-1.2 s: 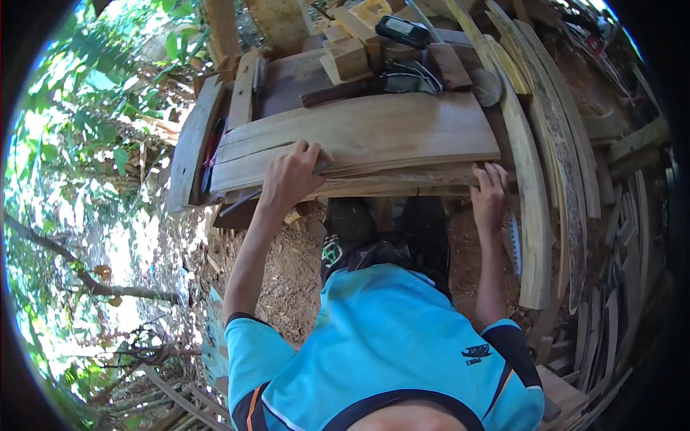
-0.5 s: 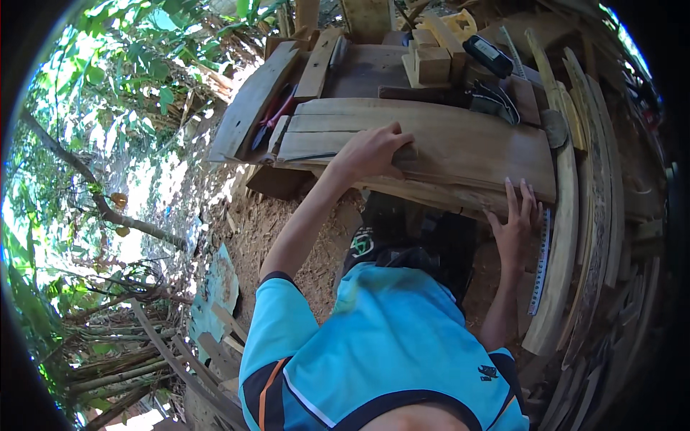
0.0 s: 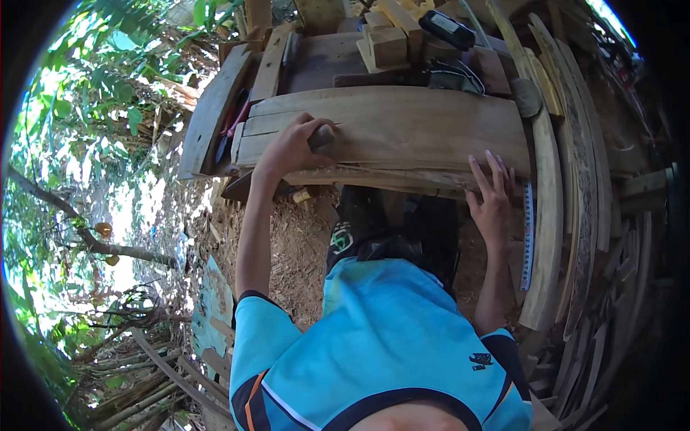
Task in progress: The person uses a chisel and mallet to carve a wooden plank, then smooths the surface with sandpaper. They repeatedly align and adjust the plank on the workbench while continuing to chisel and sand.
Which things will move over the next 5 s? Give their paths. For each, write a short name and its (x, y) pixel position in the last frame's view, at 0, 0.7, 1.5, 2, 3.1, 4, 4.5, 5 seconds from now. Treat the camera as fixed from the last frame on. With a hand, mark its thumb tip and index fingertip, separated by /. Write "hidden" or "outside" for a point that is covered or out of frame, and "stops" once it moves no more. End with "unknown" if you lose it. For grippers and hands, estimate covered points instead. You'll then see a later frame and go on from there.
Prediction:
wooden-handled chisel: (306, 148) (302, 143) (313, 140) (282, 81) (406, 97) (416, 85) (435, 90) (430, 87)
rectangular wooden mallet block: (491, 71) (491, 71) (492, 66) (525, 56) (479, 77) (472, 54) (461, 22) (500, 20)
left hand: (331, 164)/(333, 127) (333, 160)/(328, 124) (338, 159)/(334, 121) (282, 41)/(289, 18) (431, 115)/(400, 64) (435, 99)/(420, 85) (441, 107)/(434, 81) (441, 109)/(433, 81)
right hand: (471, 191)/(473, 157) (476, 188)/(463, 173) (487, 78)/(507, 63) (525, 76)/(525, 71) (503, 100)/(482, 87) (515, 101)/(492, 26) (535, 119)/(516, 52) (525, 105)/(503, 46)

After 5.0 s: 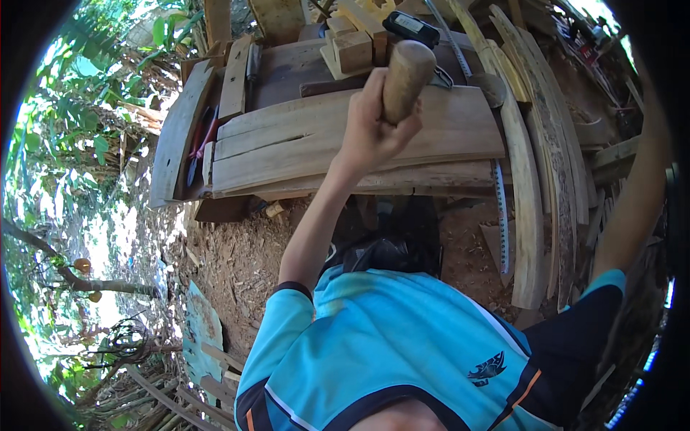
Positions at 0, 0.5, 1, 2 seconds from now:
wooden-handled chisel: (402, 92) (394, 87) (404, 84) (288, 112)
rectangular wooden mallet block: (482, 25) (524, 25) (469, 24) (393, 92)
left hand: (414, 112)/(405, 85) (414, 106)/(403, 82) (414, 105)/(406, 80) (319, 103)/(305, 94)
right hand: (499, 102)/(475, 46) (490, 80)/(462, 28) (476, 10)/outside (408, 97)/(406, 82)

